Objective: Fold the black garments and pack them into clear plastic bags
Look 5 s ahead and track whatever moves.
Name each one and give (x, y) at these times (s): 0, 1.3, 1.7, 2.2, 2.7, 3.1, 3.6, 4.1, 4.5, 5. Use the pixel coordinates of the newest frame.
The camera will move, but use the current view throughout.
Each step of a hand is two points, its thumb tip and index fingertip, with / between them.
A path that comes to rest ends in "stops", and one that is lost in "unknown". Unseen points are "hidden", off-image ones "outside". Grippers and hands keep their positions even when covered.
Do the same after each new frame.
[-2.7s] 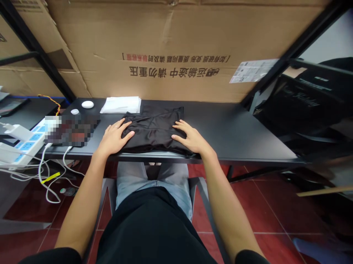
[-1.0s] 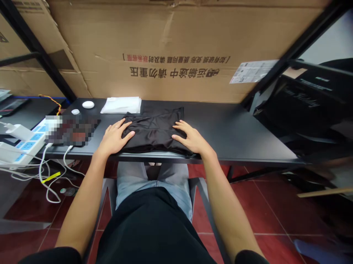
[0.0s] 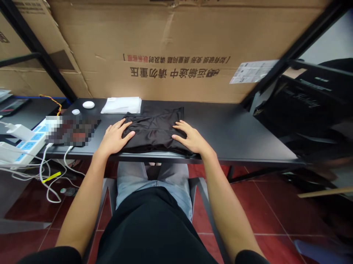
left hand: (133, 131)/(132, 122) (133, 131)/(132, 123) (134, 105)/(133, 105) (148, 107)/(147, 105) (146, 107)/(147, 105) (145, 108)/(147, 107) (142, 117)/(146, 117) (141, 124)/(143, 125) (138, 142)/(144, 129) (123, 148)/(129, 146)
right hand: (172, 136)/(171, 127) (172, 135)/(171, 127) (183, 112)/(181, 106) (180, 109)/(180, 109) (181, 111)/(182, 109) (184, 110)/(186, 109) (186, 119)/(186, 118) (185, 130)/(184, 129) (184, 141)/(180, 134) (190, 151)/(185, 152)

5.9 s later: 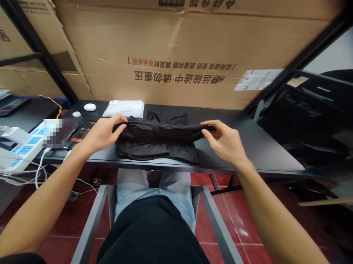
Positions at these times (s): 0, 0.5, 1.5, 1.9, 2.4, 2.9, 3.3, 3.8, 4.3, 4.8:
black garment: (160, 132) (158, 130) (156, 131) (156, 131) (158, 130) (168, 132) (170, 132) (162, 132) (171, 131) (177, 136)
left hand: (125, 125)/(126, 123) (129, 123)/(126, 119) (120, 134)/(112, 139) (122, 131)/(114, 132) (126, 119)/(124, 113) (162, 123)/(164, 118) (169, 136)/(169, 126) (151, 137)/(145, 136) (163, 126)/(164, 126) (173, 137)/(174, 134)
right hand: (202, 130)/(200, 124) (189, 124)/(191, 119) (149, 148)/(141, 137) (146, 151)/(141, 139) (146, 152)/(141, 140) (175, 133)/(167, 126) (174, 137)/(166, 132) (168, 141)/(164, 137) (160, 149)/(157, 143) (181, 139)/(173, 135)

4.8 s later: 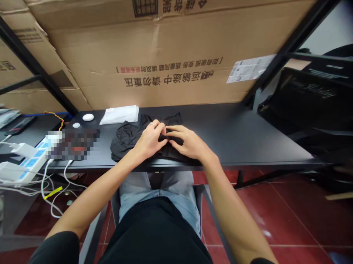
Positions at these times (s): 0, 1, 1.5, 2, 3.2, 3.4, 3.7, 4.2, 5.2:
black garment: (168, 136) (164, 134) (163, 139) (171, 134) (168, 146) (166, 151) (165, 149) (161, 138) (158, 140)
clear plastic bag: (120, 114) (120, 114) (120, 114) (122, 114) (158, 131) (163, 132) (161, 130) (153, 128) (157, 127)
left hand: (165, 138)/(164, 135) (161, 127)/(158, 127) unknown
right hand: (172, 139)/(164, 135) (173, 139)/(168, 137) (170, 141)/(156, 127) (180, 138)/(166, 126) (169, 147)/(162, 136) (165, 152)/(154, 144) (172, 148)/(156, 139) (174, 139)/(166, 130) (161, 138)/(156, 134)

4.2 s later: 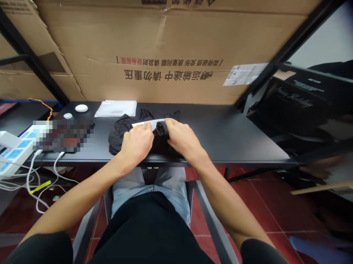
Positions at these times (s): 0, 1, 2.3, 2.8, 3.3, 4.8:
clear plastic bag: (153, 123) (155, 122) (148, 127) (145, 128) (148, 129) (197, 108)
left hand: (148, 131)/(147, 130) (149, 130)/(155, 123) (138, 136)/(132, 142) (134, 132)/(127, 138) (143, 128)/(134, 136) (144, 130)/(143, 121)
right hand: (174, 135)/(165, 126) (160, 133)/(154, 130) (145, 137)/(149, 141) (170, 134)/(172, 139) (172, 137)/(167, 128) (188, 110)/(189, 103)

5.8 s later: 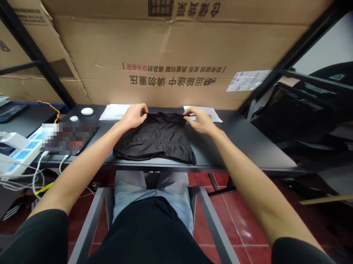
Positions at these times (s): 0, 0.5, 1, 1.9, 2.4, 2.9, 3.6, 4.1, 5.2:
black garment: (157, 138) (157, 143) (155, 145) (156, 135) (153, 133) (151, 131) (155, 136) (156, 136) (167, 137)
left hand: (144, 115)/(147, 113) (143, 137)/(146, 136) (128, 159)/(137, 147) (124, 136)/(121, 137) (126, 126)/(121, 124) (113, 138)/(119, 133) (151, 124)/(157, 123) (154, 140)/(154, 127) (161, 130)/(162, 130)
right hand: (184, 117)/(182, 116) (184, 142)/(179, 141) (186, 162)/(179, 152) (189, 126)/(191, 131) (182, 129)/(187, 126) (149, 140)/(141, 136) (164, 136)/(158, 132) (164, 141)/(158, 140) (171, 139)/(167, 135)

